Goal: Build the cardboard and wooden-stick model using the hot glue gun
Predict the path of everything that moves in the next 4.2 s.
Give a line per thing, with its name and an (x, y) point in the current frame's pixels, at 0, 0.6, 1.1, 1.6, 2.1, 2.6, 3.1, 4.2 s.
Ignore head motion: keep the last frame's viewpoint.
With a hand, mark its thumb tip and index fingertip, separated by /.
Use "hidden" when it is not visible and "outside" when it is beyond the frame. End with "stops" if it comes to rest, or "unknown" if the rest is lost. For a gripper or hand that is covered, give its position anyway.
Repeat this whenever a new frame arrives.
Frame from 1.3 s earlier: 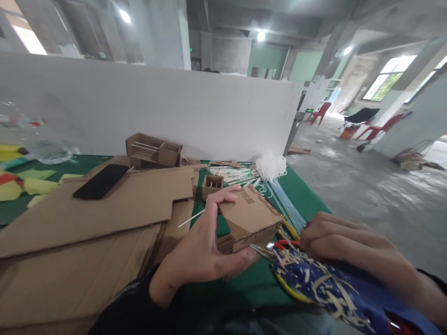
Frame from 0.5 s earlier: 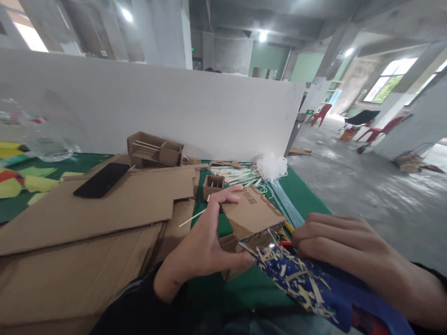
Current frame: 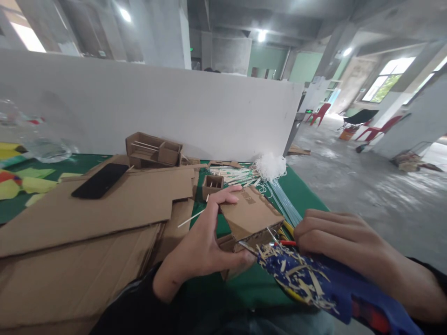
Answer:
blue hot glue gun: (325, 285) (330, 283) (332, 280) (334, 278) (337, 277) (340, 276) (343, 274) (352, 269)
left hand: (256, 260)/(238, 204) (256, 260)/(243, 211) (256, 258)/(243, 211) (255, 257)/(243, 210) (253, 254)/(243, 210) stops
right hand: (316, 277)/(304, 262) (328, 286)/(316, 265) (331, 281)/(327, 268) (338, 280)/(331, 263) (325, 260)/(338, 262) (328, 264)/(340, 265) (326, 257)/(340, 264) (340, 263)/(321, 252)

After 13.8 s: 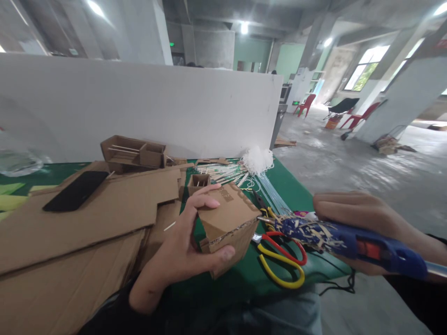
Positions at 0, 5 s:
blue hot glue gun: (342, 240) (335, 261)
left hand: (230, 247)/(218, 208) (211, 262)/(213, 210)
right hand: (321, 245)/(340, 239) (302, 266)/(297, 241)

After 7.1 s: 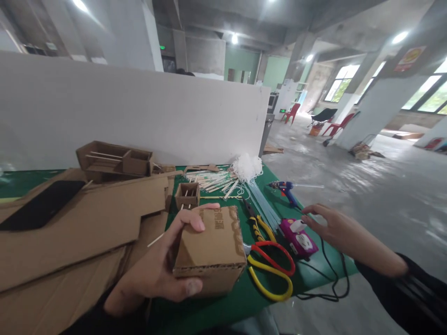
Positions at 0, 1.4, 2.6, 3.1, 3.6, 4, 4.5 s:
left hand: (199, 298)/(200, 234) (205, 285)/(206, 223) (204, 286)/(202, 238) (206, 285)/(201, 248) (206, 283)/(204, 238) (210, 296)/(204, 233) (209, 290)/(200, 236)

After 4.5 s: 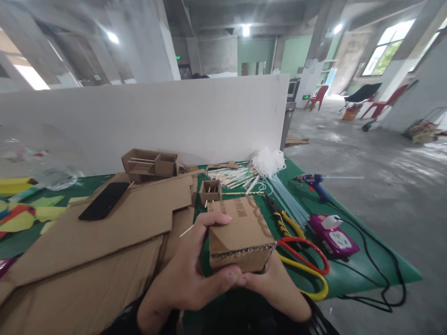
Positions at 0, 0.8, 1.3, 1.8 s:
left hand: (236, 272)/(225, 223) (234, 266)/(229, 234) stops
right hand: (235, 283)/(249, 218) (236, 281)/(248, 218) (237, 281)/(248, 216) (250, 293)/(260, 220)

